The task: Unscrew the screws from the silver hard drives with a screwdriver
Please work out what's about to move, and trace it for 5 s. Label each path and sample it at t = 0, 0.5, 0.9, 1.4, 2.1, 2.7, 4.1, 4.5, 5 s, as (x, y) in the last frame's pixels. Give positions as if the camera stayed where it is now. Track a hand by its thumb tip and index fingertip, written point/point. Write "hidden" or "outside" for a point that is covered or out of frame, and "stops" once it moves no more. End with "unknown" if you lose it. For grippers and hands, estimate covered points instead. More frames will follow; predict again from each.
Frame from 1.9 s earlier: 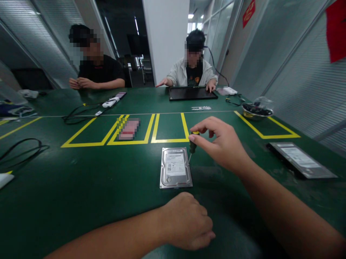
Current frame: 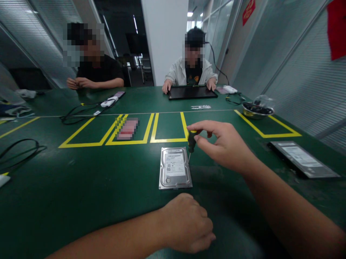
black and yellow screwdriver: (191, 146) (191, 145) (192, 146) (191, 146) (178, 163) (173, 156) (191, 141) stops
right hand: (197, 137)/(187, 129) (195, 135)/(189, 129) (194, 135)/(190, 129) (193, 135)/(189, 132) (187, 153)/(184, 145) (181, 159)/(176, 156) (190, 138)/(187, 127) (190, 138)/(188, 127) (190, 136)/(191, 126)

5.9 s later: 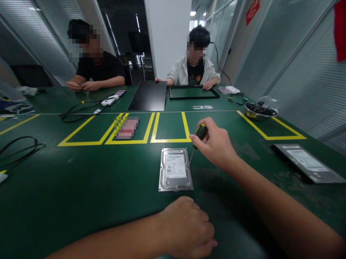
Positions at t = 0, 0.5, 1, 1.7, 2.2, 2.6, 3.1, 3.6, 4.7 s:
black and yellow screwdriver: (196, 142) (194, 146) (194, 147) stops
right hand: (192, 137)/(197, 129) (191, 133)/(192, 132) (192, 136)/(193, 132) (198, 139)/(186, 133) (192, 141)/(189, 136) (193, 139)/(189, 136) (196, 139)/(189, 136) (195, 140)/(187, 134) (192, 140)/(191, 134)

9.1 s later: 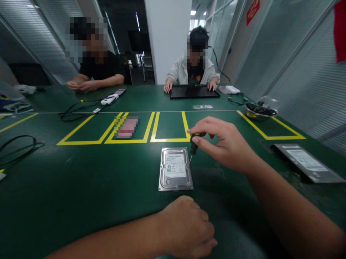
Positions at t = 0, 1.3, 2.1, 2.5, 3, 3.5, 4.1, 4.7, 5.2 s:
black and yellow screwdriver: (194, 148) (192, 149) (211, 141) (216, 154) (223, 160) stops
right hand: (195, 139)/(188, 134) (192, 141)/(187, 135) (215, 143)/(215, 142) (217, 164)/(217, 161) (238, 154)/(238, 153) (233, 158)/(230, 157) (232, 153)/(230, 155) (224, 153)/(221, 155) (223, 153)/(220, 156)

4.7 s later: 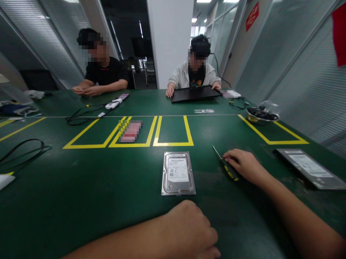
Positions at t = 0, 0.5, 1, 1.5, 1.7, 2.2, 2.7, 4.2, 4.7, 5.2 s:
left hand: (218, 258)/(202, 243) (218, 258)/(202, 242) outside/(202, 243) (213, 220)/(204, 218) (200, 196)/(204, 193) (201, 193)/(205, 192) (195, 188)/(197, 187) (190, 182)/(193, 183) (190, 181)/(193, 182) (192, 191)/(196, 193)
right hand: (227, 158)/(223, 160) (225, 158)/(222, 161) (228, 158)/(225, 160) (214, 167)/(216, 167) (203, 183)/(207, 182) (200, 190)/(204, 186) (202, 185)/(206, 184) (210, 173)/(213, 175) stops

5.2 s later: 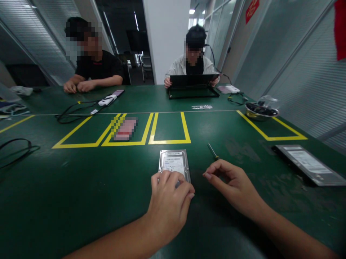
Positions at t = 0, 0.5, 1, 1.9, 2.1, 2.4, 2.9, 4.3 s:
black and yellow screwdriver: (218, 158) (218, 158) (218, 158) (223, 160) (222, 163) (224, 162) (225, 159) (192, 150)
right hand: (206, 174)/(208, 176) (206, 175)/(207, 178) (208, 174)/(208, 176) (223, 171)/(222, 166) (227, 170)/(227, 165) (229, 173)/(227, 165) (227, 163)/(225, 158) (193, 141)/(195, 133)

